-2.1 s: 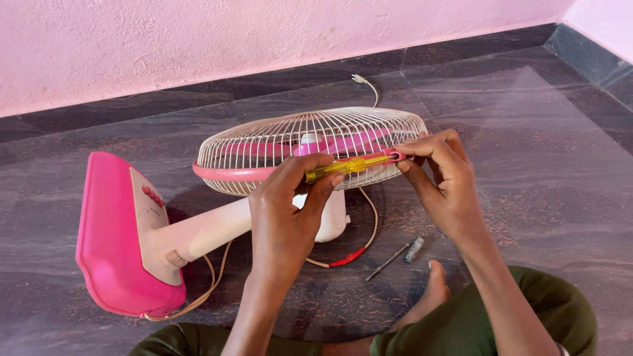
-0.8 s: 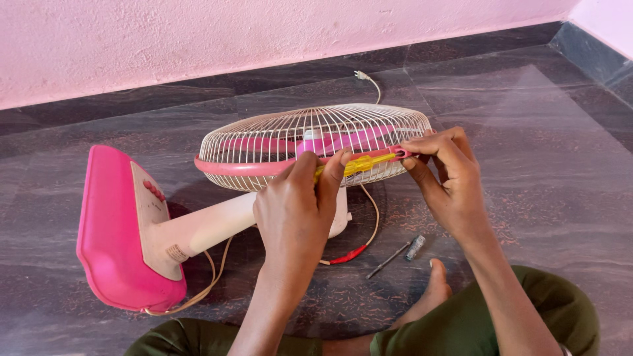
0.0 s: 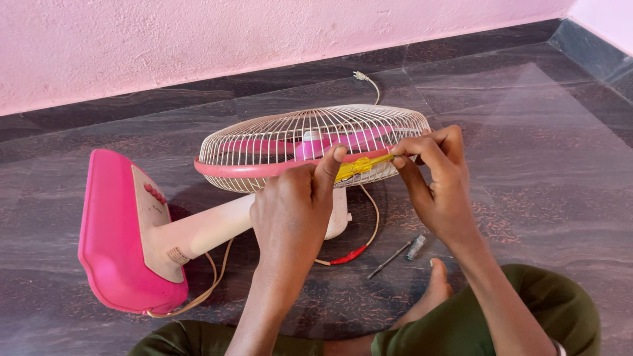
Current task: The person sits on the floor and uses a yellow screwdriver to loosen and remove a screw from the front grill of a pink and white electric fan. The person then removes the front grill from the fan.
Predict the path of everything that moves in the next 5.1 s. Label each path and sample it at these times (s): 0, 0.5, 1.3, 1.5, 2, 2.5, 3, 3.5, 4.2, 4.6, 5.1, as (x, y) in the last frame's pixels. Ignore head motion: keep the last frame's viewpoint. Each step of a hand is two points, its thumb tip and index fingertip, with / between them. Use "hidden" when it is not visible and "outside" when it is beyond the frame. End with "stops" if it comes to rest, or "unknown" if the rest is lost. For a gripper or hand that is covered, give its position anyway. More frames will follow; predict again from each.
pink plastic grill ring: (297, 165) (321, 163) (307, 166) (310, 165) (312, 164) (325, 161) (309, 164) (312, 164) (322, 162) (320, 163) (333, 160)
left hand: (340, 153)/(314, 207) (342, 188)/(313, 159) (337, 157)/(311, 181) (335, 149)/(307, 192) (335, 153)/(309, 187) (329, 174)/(320, 153) (334, 157)/(315, 162) (334, 149)/(304, 193) (337, 177)/(312, 193) (329, 187)/(322, 162) (323, 157)/(310, 196)
right hand: (394, 159)/(395, 152) (394, 158)/(396, 150) (391, 164)/(395, 150) (393, 162)/(394, 153) (397, 155)/(400, 150) (394, 164)/(397, 149) (394, 162)/(406, 132) (392, 163)/(394, 149) (397, 158)/(401, 152) (393, 163)/(400, 142) (392, 164)/(400, 144)

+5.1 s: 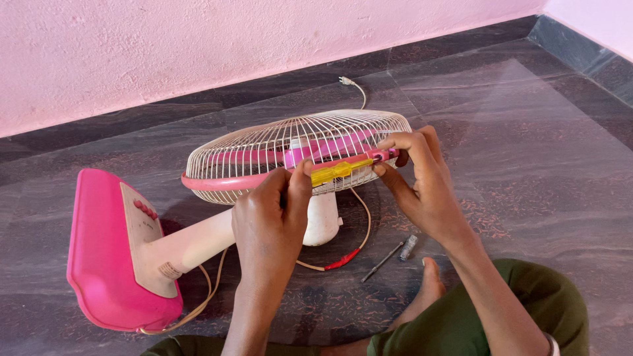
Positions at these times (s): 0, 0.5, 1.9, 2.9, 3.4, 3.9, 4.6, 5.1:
yellow screwdriver: (332, 172) (333, 172) (326, 171) (319, 179) (316, 181) (312, 188) (298, 188) (300, 190)
pink plastic grill ring: (316, 168) (315, 167) (313, 168) (302, 172) (299, 172) stops
left hand: (305, 166)/(294, 205) (301, 161)/(304, 204) (304, 168)/(296, 192) (299, 185)/(284, 178) (293, 188)/(281, 181) (292, 187)/(281, 184) (270, 188)/(266, 185) (273, 189)/(269, 184)
right hand: (374, 169)/(380, 149) (377, 163)/(375, 155) (381, 162)/(380, 148) (383, 160)/(384, 151) (386, 156)/(388, 149) (387, 156)/(388, 148) (376, 163)/(380, 145) (373, 167)/(378, 149)

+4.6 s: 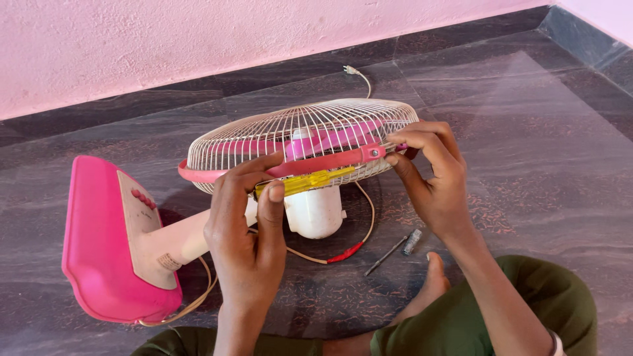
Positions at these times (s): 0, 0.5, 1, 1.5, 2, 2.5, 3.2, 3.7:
yellow screwdriver: (307, 182) (308, 184) (319, 188) (321, 196) (327, 212) (332, 232) (359, 240) (362, 249)
left hand: (277, 182)/(273, 178) (280, 183)/(276, 178) (286, 194)/(286, 183) (289, 199)/(289, 185) (297, 216)/(300, 202) (307, 237)/(313, 226) (344, 242)/(343, 247) (350, 255)/(344, 250)
right hand: (385, 157)/(391, 138) (382, 161)/(389, 142) (391, 164)/(396, 151) (391, 168)/(391, 157) (376, 209)/(369, 195) (377, 223)/(368, 214) (391, 234)/(387, 231) (389, 241)/(380, 238)

